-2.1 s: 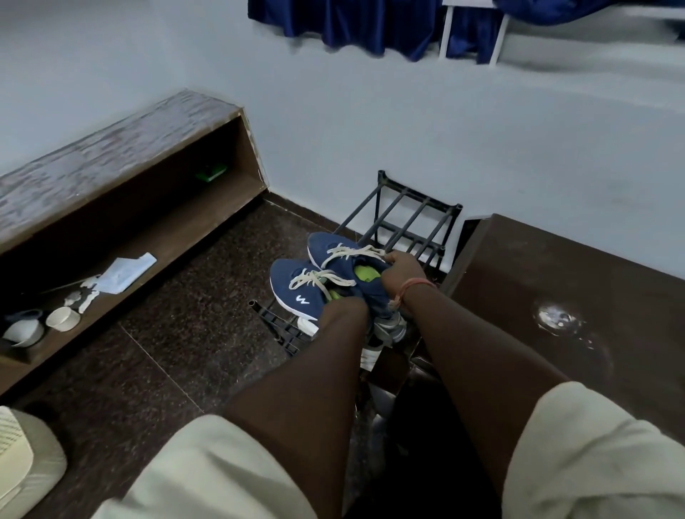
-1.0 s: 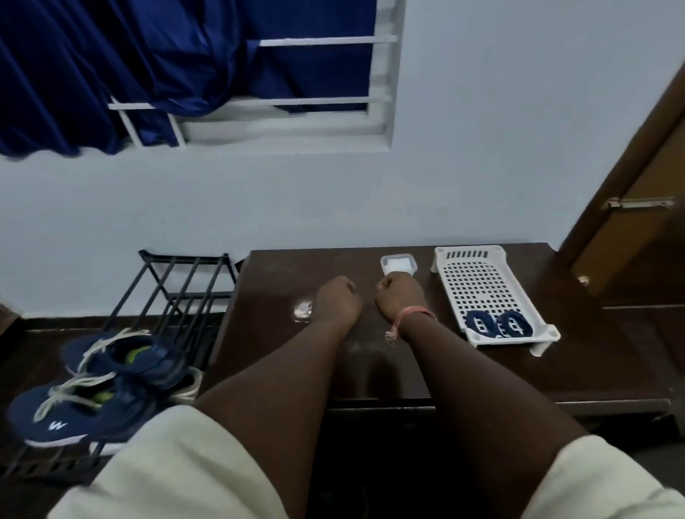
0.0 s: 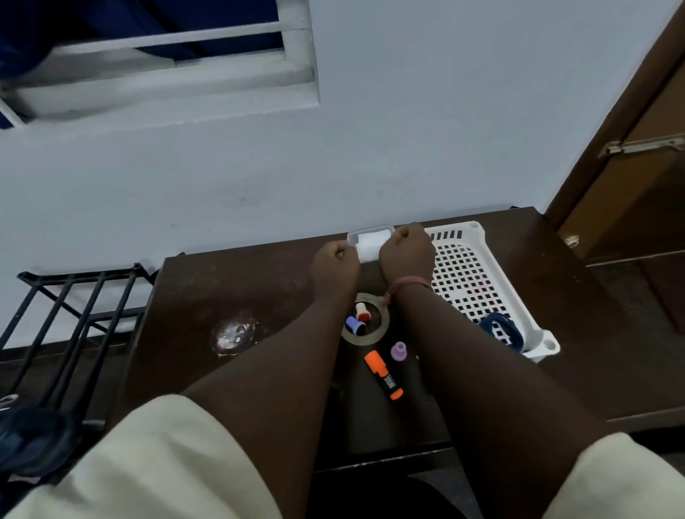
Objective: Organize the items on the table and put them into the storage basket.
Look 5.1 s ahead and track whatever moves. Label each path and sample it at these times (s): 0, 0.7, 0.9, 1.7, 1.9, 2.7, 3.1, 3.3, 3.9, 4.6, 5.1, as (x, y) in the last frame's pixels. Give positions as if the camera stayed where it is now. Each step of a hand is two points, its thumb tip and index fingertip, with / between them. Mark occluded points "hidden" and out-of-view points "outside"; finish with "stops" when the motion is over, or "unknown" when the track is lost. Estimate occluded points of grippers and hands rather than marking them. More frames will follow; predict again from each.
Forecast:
small clear plastic box: (371, 245) (432, 251) stops
roll of clear tape: (364, 319) (364, 319) (364, 319) (359, 313) (355, 311) (444, 287) (444, 293) (443, 290) (450, 291) (459, 292) (459, 292)
small bottle with blue cap: (354, 325) (354, 325) (354, 325) (354, 325) (354, 325) (354, 325) (354, 325) (354, 325) (346, 332) (370, 282) (460, 233)
small red bottle with white cap: (363, 312) (363, 312) (363, 312) (363, 312) (363, 312) (363, 312) (363, 312) (363, 312) (363, 312) (408, 257) (485, 237)
left hand: (348, 251)/(356, 252) (417, 268)/(419, 271) (397, 269)/(408, 271) (331, 311)/(336, 310) (327, 312)/(338, 311) (419, 293)/(425, 294) (415, 290)/(419, 278) (403, 291)/(409, 280) (333, 313)/(331, 310) (373, 290)/(370, 284) (455, 233)/(459, 231)
right hand: (401, 235)/(396, 238) (461, 258)/(456, 247) (458, 253)/(458, 242) (359, 314)/(380, 299) (363, 310)/(379, 295) (472, 284)/(470, 278) (471, 283)/(469, 280) (465, 279)/(467, 272) (435, 256)/(431, 246) (399, 269)/(401, 253) (484, 243)/(483, 232)

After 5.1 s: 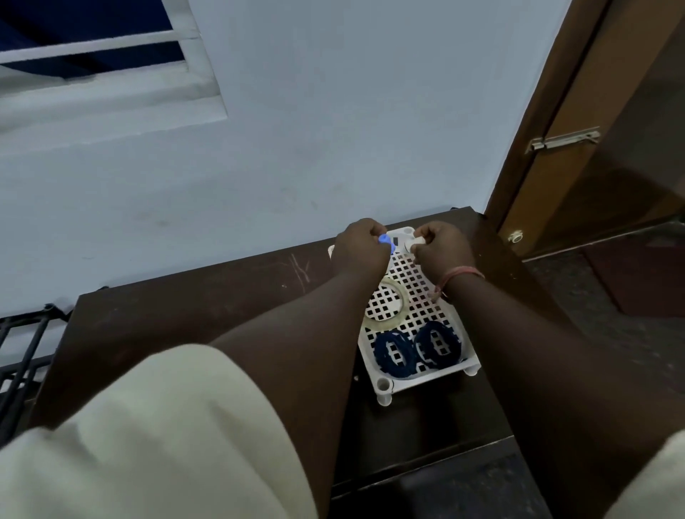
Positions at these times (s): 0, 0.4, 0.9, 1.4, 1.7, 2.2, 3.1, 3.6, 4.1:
small bottle with blue cap: (386, 242) (402, 235) (400, 250) (396, 258) stops
small purple bottle: (335, 377) (335, 377) (335, 377) (335, 377) (335, 377) (338, 376) (420, 259) (403, 262) (405, 273)
orange and black highlighter: (322, 414) (322, 414) (322, 414) (322, 414) (322, 414) (322, 414) (335, 420) (347, 367) (358, 311)
left hand: (383, 242)/(387, 240) (397, 241)/(403, 239) (393, 252)/(392, 241) (394, 250)/(396, 233) (308, 315)/(315, 308) (342, 369)/(334, 367) (323, 365)/(290, 357) (317, 378)/(297, 371) (357, 303)/(346, 291)
right hand: (416, 250)/(414, 238) (418, 246)/(411, 226) (410, 251)/(403, 241) (418, 252)/(408, 236) (413, 262)/(400, 256) (370, 301)/(355, 301) (430, 262)/(421, 252) (410, 272)/(407, 258) (392, 318)/(380, 309)

